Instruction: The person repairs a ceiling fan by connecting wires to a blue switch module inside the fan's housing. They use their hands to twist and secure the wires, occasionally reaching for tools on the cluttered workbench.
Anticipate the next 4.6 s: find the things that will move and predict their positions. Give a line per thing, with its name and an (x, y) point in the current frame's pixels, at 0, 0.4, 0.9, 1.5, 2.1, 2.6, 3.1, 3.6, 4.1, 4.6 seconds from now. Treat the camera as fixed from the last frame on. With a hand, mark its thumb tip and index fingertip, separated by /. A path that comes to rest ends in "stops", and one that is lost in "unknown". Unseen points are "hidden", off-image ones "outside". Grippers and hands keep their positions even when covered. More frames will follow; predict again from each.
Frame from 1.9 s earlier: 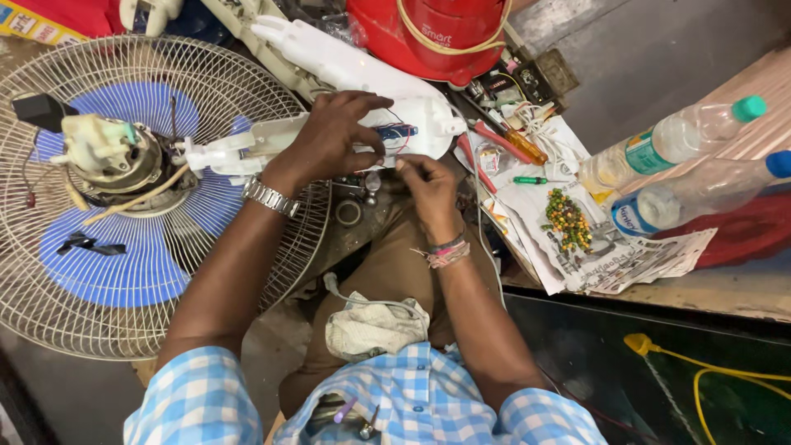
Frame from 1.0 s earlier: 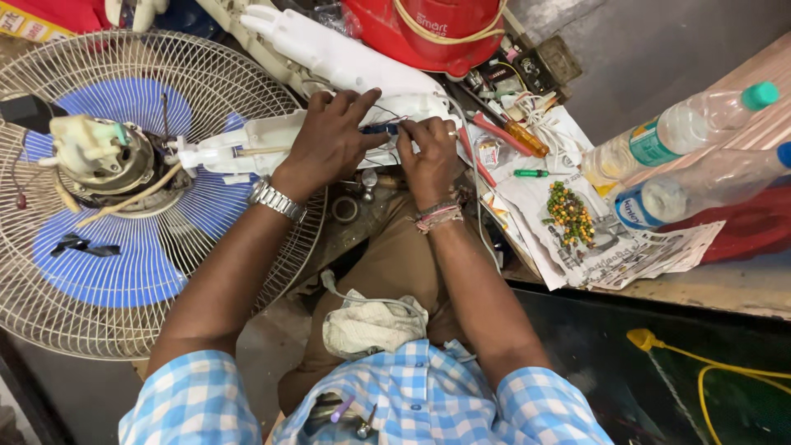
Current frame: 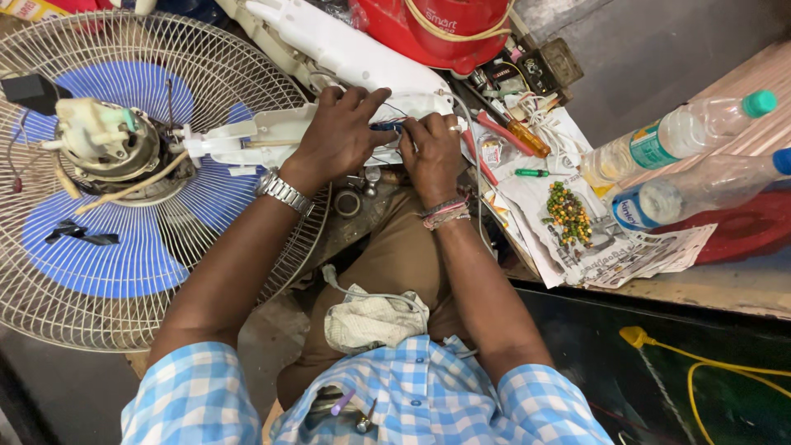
left hand: (376, 140)/(391, 138) (377, 136)/(380, 120) (390, 136)/(389, 114) (387, 131)/(390, 119) (382, 131)/(388, 124) (380, 132)/(389, 126) (382, 140)/(392, 132) (383, 140)/(387, 134) stops
right hand: (404, 133)/(405, 120) (401, 133)/(398, 119) (399, 133)/(396, 118) (404, 134)/(405, 127) (400, 136)/(400, 129) (397, 142)/(398, 133) (395, 144)/(398, 134) (394, 150)/(404, 143) (392, 154)/(399, 141) (398, 145)/(399, 139)

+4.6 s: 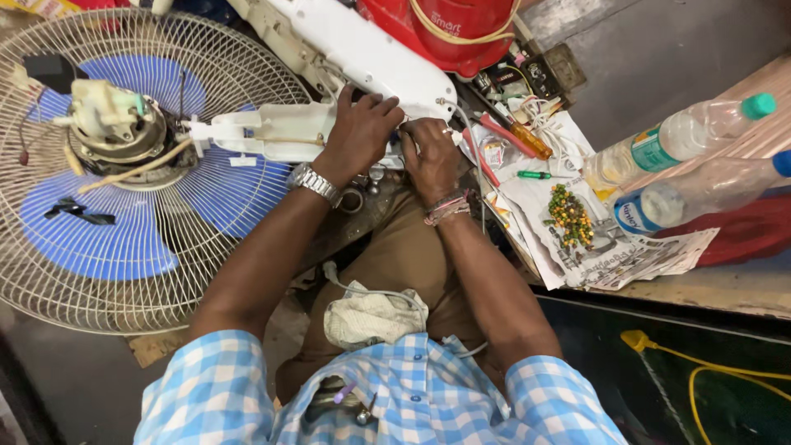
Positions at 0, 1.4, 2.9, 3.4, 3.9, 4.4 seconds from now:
thin red wire: hidden (401, 130) hidden (398, 118) (397, 119) (403, 154)
left hand: (380, 128)/(395, 117) (388, 129)/(390, 127) (388, 131)/(395, 116) (390, 109)/(394, 95) (392, 115)/(390, 108) (392, 113)/(390, 107)

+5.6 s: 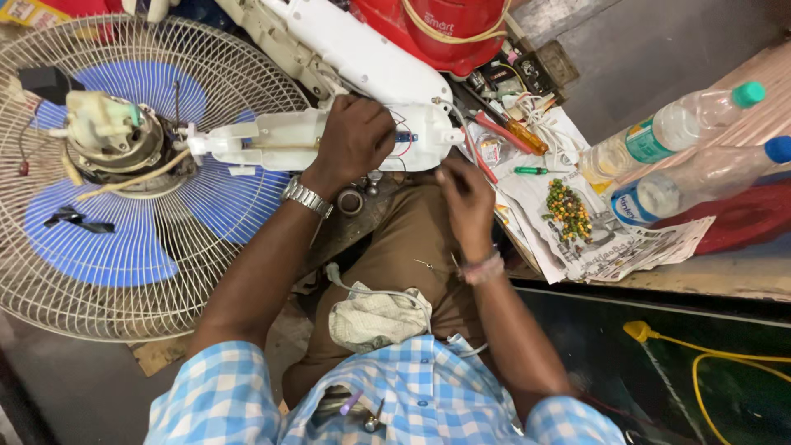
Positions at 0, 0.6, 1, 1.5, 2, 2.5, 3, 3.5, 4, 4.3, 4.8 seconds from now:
left hand: (392, 135)/(388, 131) (403, 155)/(392, 143) (397, 160)/(397, 148) (398, 156)/(399, 149) (400, 161)/(400, 152) (400, 161)/(396, 153) (399, 155)/(399, 147) (392, 130)/(391, 127) (390, 151)/(394, 143) stops
right hand: (439, 174)/(445, 162) (416, 164)/(418, 132) (416, 157)/(418, 148) (420, 158)/(426, 148) (416, 155)/(414, 157) (416, 156)/(418, 156) (401, 163)/(410, 149) (425, 193)/(430, 187) (403, 163)/(412, 137) (422, 154)/(423, 150) (414, 154)/(414, 149)

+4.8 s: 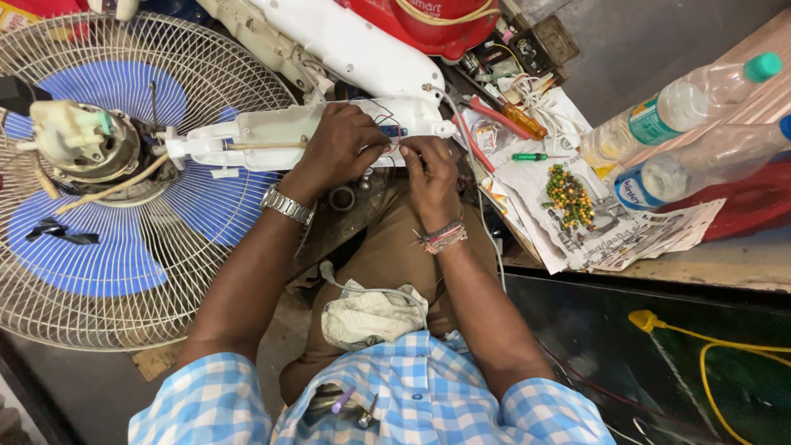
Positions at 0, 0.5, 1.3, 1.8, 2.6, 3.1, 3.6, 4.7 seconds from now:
left hand: (383, 150)/(383, 144) (380, 154)/(381, 150) (357, 130)/(373, 101) (361, 128)/(373, 97) (367, 131)/(375, 103) (367, 130)/(374, 115) stops
right hand: (406, 149)/(406, 144) (399, 164)/(392, 146) (393, 148)/(397, 135) (400, 146)/(399, 138) (400, 144)/(401, 137) (397, 135)/(400, 128) (395, 149)/(402, 133) (395, 133)/(397, 128)

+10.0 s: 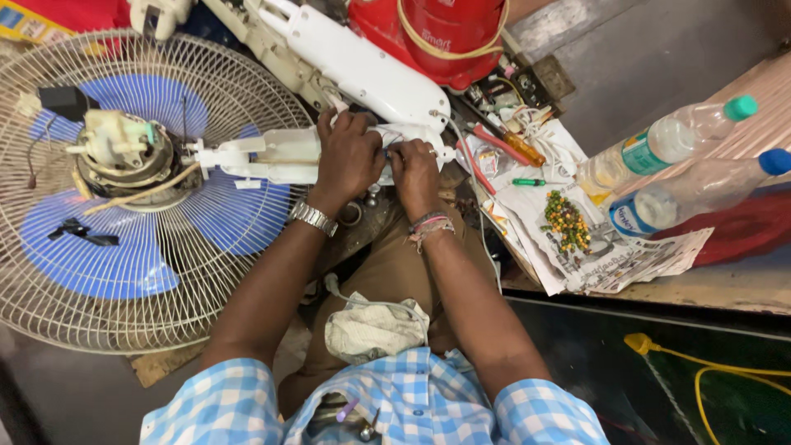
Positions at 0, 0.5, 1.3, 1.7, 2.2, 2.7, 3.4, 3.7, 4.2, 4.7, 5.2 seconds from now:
thin red wire: (387, 151) (401, 167) (397, 160) (397, 160) (401, 164) (400, 165) (398, 162) (402, 164) (401, 163) (405, 163) (396, 161)
left hand: (381, 153)/(376, 147) (379, 155)/(375, 149) (381, 148)/(383, 132) (384, 148)/(383, 143) stops
right hand: (391, 153)/(392, 149) (416, 154)/(418, 147) (412, 137)/(403, 152) (405, 143)/(403, 154) (413, 152)/(413, 146) (404, 156)/(412, 142) (402, 153)/(405, 149) (412, 148)/(407, 150) (409, 140)/(409, 158) (418, 148)/(423, 147) (397, 156)/(405, 153)

